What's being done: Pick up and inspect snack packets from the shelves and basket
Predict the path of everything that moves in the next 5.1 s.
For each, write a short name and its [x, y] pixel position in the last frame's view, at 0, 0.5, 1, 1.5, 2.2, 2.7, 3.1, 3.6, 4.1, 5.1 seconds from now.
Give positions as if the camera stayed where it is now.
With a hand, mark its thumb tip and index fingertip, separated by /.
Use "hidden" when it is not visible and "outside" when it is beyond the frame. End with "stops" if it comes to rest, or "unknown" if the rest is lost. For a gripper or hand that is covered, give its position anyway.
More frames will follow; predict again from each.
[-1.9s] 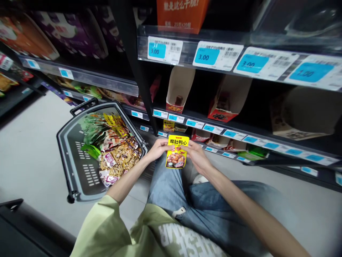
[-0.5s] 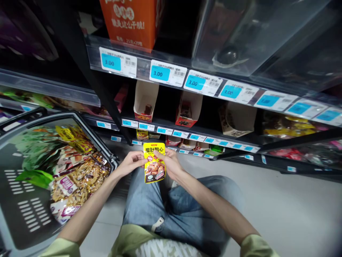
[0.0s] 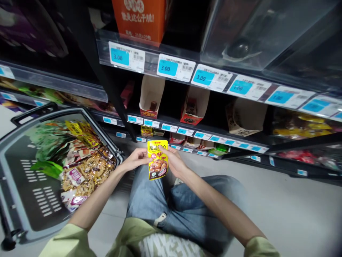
left hand: [153, 161]/[155, 158] [152, 152]/[147, 158] [151, 152]/[144, 156] [150, 151]/[149, 156] [149, 152]/[146, 156] [153, 156]/[154, 154] [153, 156]/[158, 153] [154, 160]/[157, 156] [154, 158]/[149, 157] [151, 154]/[147, 159]
right hand: [160, 147]/[157, 147] [157, 149]/[155, 149] [152, 160]/[156, 151] [153, 159]/[156, 149] [151, 160]/[154, 151] [153, 154]/[156, 148] [158, 149]/[155, 148] stops

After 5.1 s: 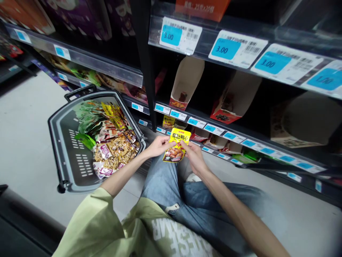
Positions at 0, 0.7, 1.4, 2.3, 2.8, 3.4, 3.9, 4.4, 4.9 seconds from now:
yellow snack packet: [177, 146] [173, 143] [173, 132] [180, 140] [180, 150] [201, 172] [201, 165] [193, 159] [194, 164]
left hand: [176, 144]/[169, 148] [173, 137]/[166, 142] [176, 144]/[179, 137] [171, 147]/[180, 138] [177, 167]/[184, 140] [171, 132]/[173, 125] [167, 124]/[169, 124] [165, 134]/[168, 130] [170, 136]/[168, 132]
right hand: [182, 141]/[177, 140] [178, 143]/[174, 141] [177, 144]/[175, 136] [183, 138]/[179, 138] [189, 154]/[186, 152] [204, 167]/[196, 163] [205, 163]/[199, 158] [199, 161]/[194, 155] [198, 164]/[194, 161]

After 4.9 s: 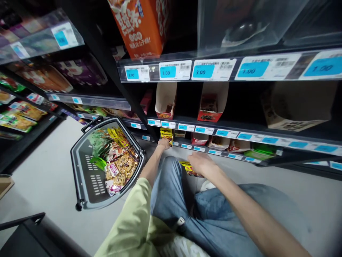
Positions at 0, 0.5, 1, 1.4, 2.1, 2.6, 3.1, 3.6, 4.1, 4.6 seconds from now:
yellow snack packet: [190, 168] [189, 165] [186, 161] [182, 161] [163, 141] [167, 137] [166, 136] [167, 135] [166, 137] [163, 138]
left hand: [171, 145]/[169, 143] [171, 145]/[170, 141] [170, 146]/[172, 143] [180, 162]/[184, 162] [159, 140]/[163, 138] [164, 137]/[163, 132] [171, 144]/[170, 143] [173, 143]/[170, 141] [171, 146]/[171, 140] [170, 172]/[173, 167]
right hand: [194, 168]/[191, 165] [194, 165]/[191, 161] [191, 162]/[189, 158] [187, 159]/[185, 160] [192, 159]/[188, 157] [186, 160]/[185, 157] [187, 161]/[186, 158] [186, 159]/[186, 156] [185, 161]/[185, 158] [177, 172]/[176, 169]

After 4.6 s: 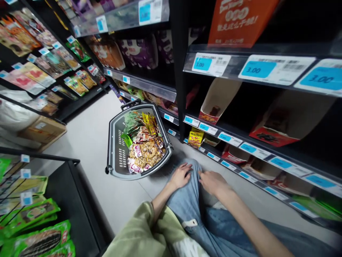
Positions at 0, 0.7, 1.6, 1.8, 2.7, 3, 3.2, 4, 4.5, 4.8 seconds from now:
yellow snack packet: hidden hidden [147, 124] [146, 124] [204, 150] stops
left hand: [190, 174]/[195, 170] [186, 197]/[192, 189] [153, 135]/[151, 133] [149, 131]/[146, 130] [199, 145]/[197, 131] [202, 154]/[203, 146] [201, 154]/[202, 147] [198, 157]/[204, 147] [199, 155]/[202, 149] [201, 153]/[203, 147]
right hand: [202, 179]/[200, 175] [197, 187]/[192, 186] [196, 187]/[194, 182] [196, 184]/[194, 179] [207, 152]/[207, 147] [209, 151]/[207, 149] [208, 151]/[207, 149] [209, 151]/[208, 151] stops

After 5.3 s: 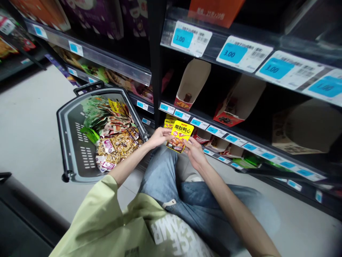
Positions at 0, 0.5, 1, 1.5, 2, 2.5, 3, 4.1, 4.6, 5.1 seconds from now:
right hand: [183, 139]/[183, 138] [182, 141]/[182, 139] [183, 139]/[183, 138] [183, 140]/[183, 138] [180, 141]/[181, 139] [182, 140]/[184, 136] [179, 141]/[181, 139] [177, 144]/[180, 141] [177, 143]/[181, 141] [181, 138]/[182, 139]

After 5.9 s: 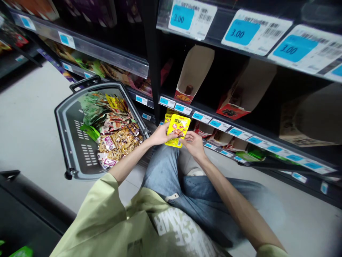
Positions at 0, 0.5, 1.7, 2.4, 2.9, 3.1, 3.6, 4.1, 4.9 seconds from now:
yellow snack packet: [177, 131] [179, 132] [177, 130] [177, 130] [178, 130] [179, 130] [177, 139] [175, 130] [171, 119]
left hand: [178, 137]/[177, 128] [179, 139]/[177, 129] [179, 135]/[177, 127] [177, 135]/[176, 126] [178, 135]/[176, 123] [177, 135]/[179, 131] [172, 138]/[176, 136] [168, 128]/[170, 131] [167, 119]/[167, 116]
right hand: [178, 140]/[183, 136] [179, 139]/[185, 138] [179, 136]/[182, 135] [180, 137]/[182, 135] [181, 135]/[186, 130] [174, 139]/[179, 134] [175, 152]/[172, 139] [175, 169]/[169, 163] [174, 172]/[169, 164]

